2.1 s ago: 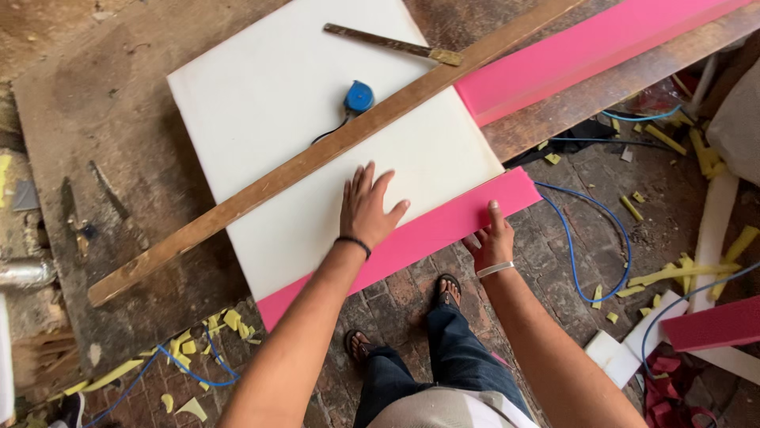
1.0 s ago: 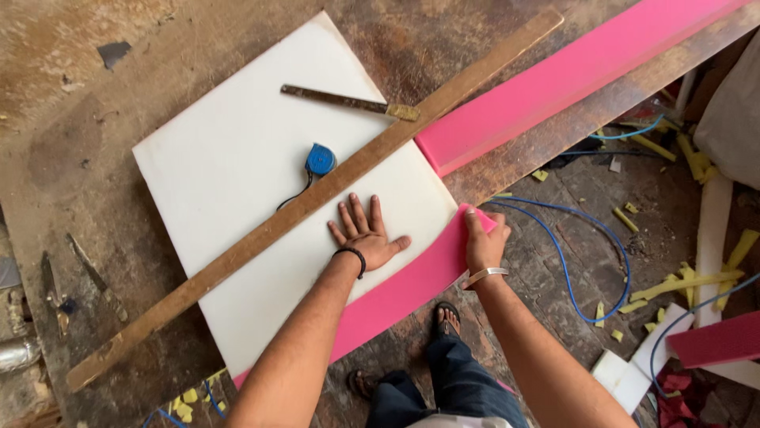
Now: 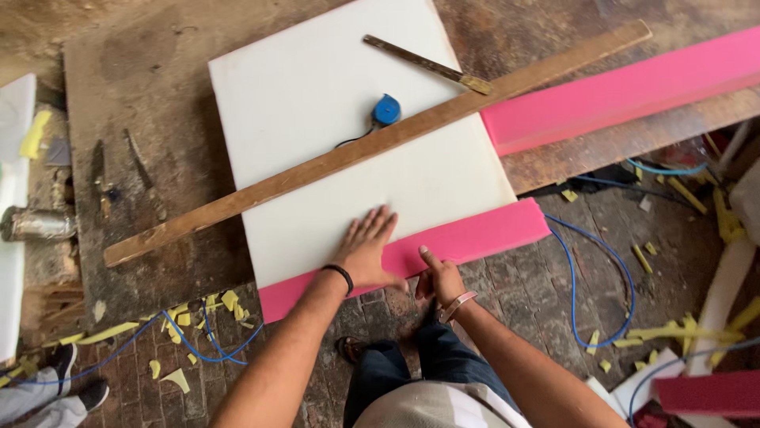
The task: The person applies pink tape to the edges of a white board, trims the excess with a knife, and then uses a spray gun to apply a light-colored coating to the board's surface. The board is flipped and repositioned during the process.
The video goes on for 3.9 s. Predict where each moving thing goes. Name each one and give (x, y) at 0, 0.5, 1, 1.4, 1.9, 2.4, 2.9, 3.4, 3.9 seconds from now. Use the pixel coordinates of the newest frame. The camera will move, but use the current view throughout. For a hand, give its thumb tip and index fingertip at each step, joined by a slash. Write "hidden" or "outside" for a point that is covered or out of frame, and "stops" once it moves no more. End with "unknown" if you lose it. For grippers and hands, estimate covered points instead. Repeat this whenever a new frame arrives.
white foam slab: (356, 133) (356, 133) (356, 133) (356, 133) (356, 133) (356, 133) (356, 133) (333, 137) (339, 139)
short pink foam edging strip: (406, 257) (391, 281) (391, 281) (365, 260) (357, 269) (331, 275) (318, 290) (359, 289) (377, 296)
left hand: (404, 290)/(391, 215) (392, 295)/(389, 229) (281, 302)/(289, 293) (300, 279)/(287, 276) (299, 282)/(295, 277) (297, 284)/(276, 257) (292, 290)/(247, 265) (438, 306)/(427, 232) (409, 277)/(409, 226)
right hand: (425, 243)/(421, 286) (403, 286)/(397, 320) (328, 283)/(331, 277) (280, 250)/(285, 219) (289, 248)/(294, 221) (277, 248)/(282, 225) (377, 265)/(383, 267) (493, 252)/(483, 274) (488, 247)/(479, 270)

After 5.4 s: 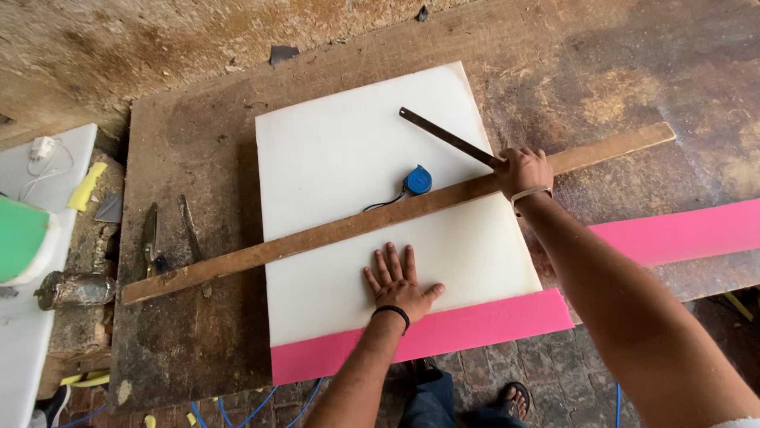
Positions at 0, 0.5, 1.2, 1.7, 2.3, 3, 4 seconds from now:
hacksaw blade knife with taped handle: (457, 141) (557, 270) (557, 302) (557, 313) (548, 306) (563, 341) (541, 335)
left hand: (441, 287)/(405, 246) (487, 294)/(465, 266) (533, 290)/(508, 258) (530, 286)/(507, 256) (533, 288)/(513, 259) (533, 290)/(523, 264) (515, 294)/(547, 277)
right hand: (495, 166)/(501, 154) (577, 354)/(579, 334) (574, 378)/(576, 348) (572, 385)/(576, 350) (556, 345)/(554, 317) (572, 392)/(571, 360) (549, 384)/(551, 354)

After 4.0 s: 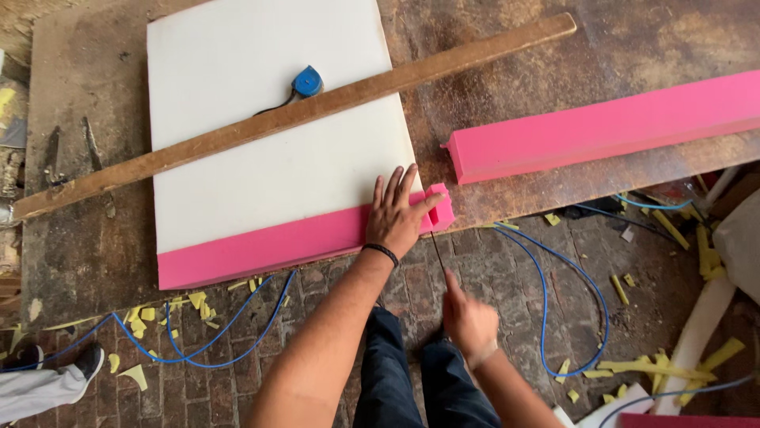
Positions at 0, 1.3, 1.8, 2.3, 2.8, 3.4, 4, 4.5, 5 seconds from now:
small pink foam offcut: (441, 207) (397, 270) (349, 284) (207, 280) (138, 260) (113, 306) (60, 281) stops
hacksaw blade knife with taped handle: (437, 250) (497, 248) (368, 193) (225, 170) (109, 174) (125, 262) (75, 253) stops
left hand: (414, 212)/(441, 193) (395, 286)/(382, 254) (339, 308)/(317, 268) (206, 288)/(180, 269) (153, 266)/(142, 258) (97, 310)/(92, 307) (174, 265)/(175, 233) (222, 252)/(221, 242) (253, 245)/(256, 232)
right hand: (445, 296)/(448, 268) (519, 320)/(526, 305) (401, 262)/(397, 258) (247, 257)/(246, 247) (165, 247)/(165, 232) (154, 269)/(166, 261) (234, 278)/(233, 298) (251, 268)/(250, 285) (275, 258)/(270, 278)

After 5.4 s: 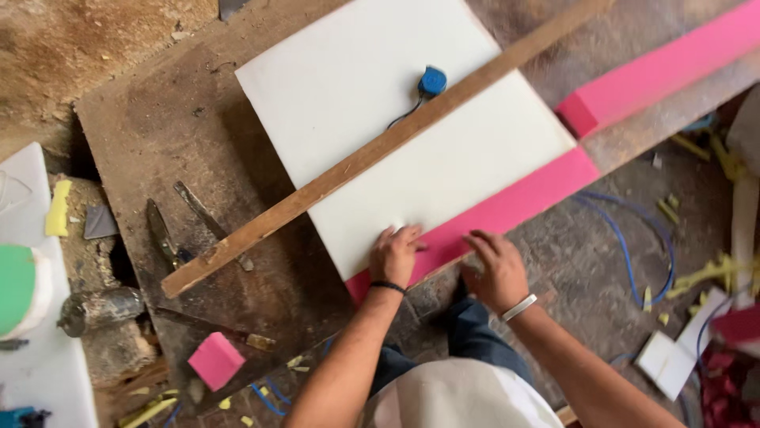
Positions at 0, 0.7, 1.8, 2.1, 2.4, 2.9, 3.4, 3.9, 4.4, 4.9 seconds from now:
long wooden straightedge: (398, 133) (398, 133) (398, 133) (398, 133) (398, 133) (424, 113) (402, 150) (225, 248) (203, 289) (240, 208)
left hand: (423, 236)/(418, 227) (504, 176)/(508, 158) (499, 162)/(465, 128) (422, 194)/(373, 182) (435, 205)/(389, 191) (320, 222)/(299, 189) (332, 309)/(321, 306) (329, 406)/(315, 421) (297, 363)/(260, 374) (496, 183)/(486, 156)
right hand: (465, 265)/(468, 235) (541, 203)/(551, 159) (564, 190)/(574, 143) (568, 184)/(573, 144) (570, 179)/(577, 143) (576, 181)/(585, 143) (472, 236)/(475, 211) (365, 283)/(348, 266) (420, 260)/(413, 242) (615, 219)/(625, 202)

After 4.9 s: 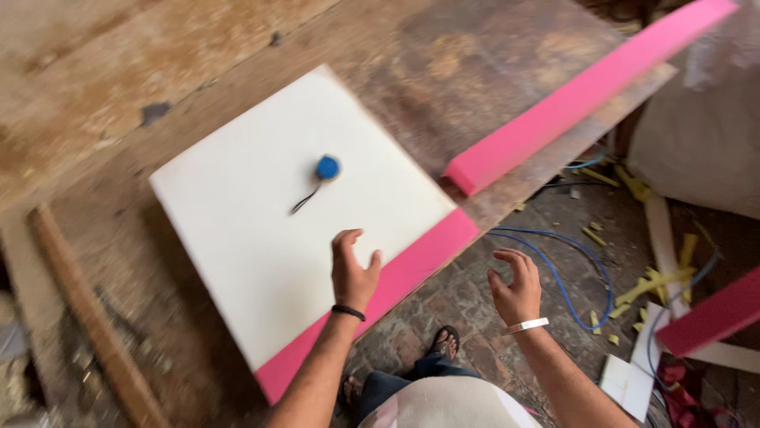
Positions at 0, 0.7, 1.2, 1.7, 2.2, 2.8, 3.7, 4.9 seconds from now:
long pink foam strip: (588, 95) (638, 43) outside outside outside outside hidden hidden
blue tape measure: (327, 168) (327, 168) (327, 168) (327, 168) (327, 168) (327, 168) (327, 168) (255, 256)
left hand: (378, 253)/(359, 232) (501, 175)/(477, 135) (674, 9)/outside outside outside (712, 101)/(705, 75) (574, 289)/(551, 285) (260, 346)/(261, 343)
right hand: (492, 273)/(497, 256) (618, 216)/(625, 203) (695, 136)/(752, 96) (706, 118)/outside outside (750, 104)/(746, 106) (567, 200)/(546, 197) (264, 273)/(240, 260)

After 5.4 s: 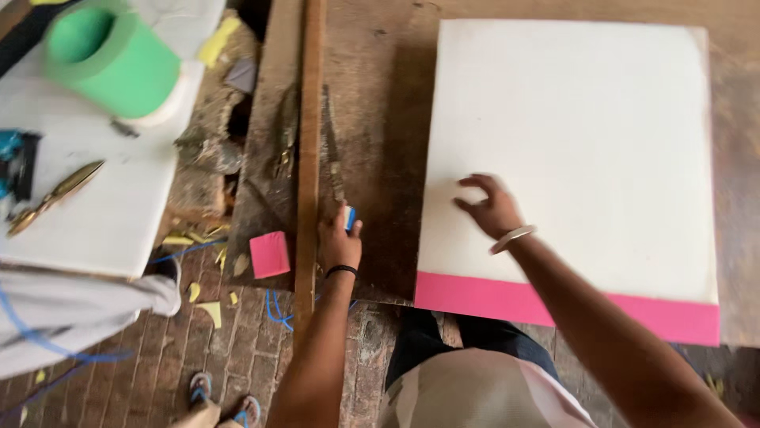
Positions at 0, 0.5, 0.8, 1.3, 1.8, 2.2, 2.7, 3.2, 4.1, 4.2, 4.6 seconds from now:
white foam slab: (570, 155) (556, 164) (549, 176) outside (590, 217) (565, 214) (561, 213) (629, 196) (586, 196) (584, 195) (596, 201)
short pink foam edging strip: (560, 307) (541, 314) (541, 331) (599, 234) (611, 59) (591, 51) (593, 54) outside (668, 55) (675, 53) (691, 67)
blue tape measure: (348, 219) (341, 238) stops
left hand: (359, 224)/(341, 202) (427, 198)/(408, 180) (433, 191)/(416, 190) (394, 111)/(367, 84) (443, 254)/(420, 227) (446, 269)/(429, 250) (423, 255)/(419, 244) (499, 204)/(500, 189) (468, 293)/(434, 270) (485, 302)/(449, 274) (485, 300)/(459, 281)
right hand: (456, 202)/(462, 184) (668, 211)/(697, 202) (672, 188)/(674, 192) outside (715, 306)/(710, 298) (679, 297)/(704, 300) (691, 290)/(706, 295) (636, 342)/(683, 318) (675, 325)/(677, 308) (669, 330)/(674, 308) (689, 346)/(704, 317)

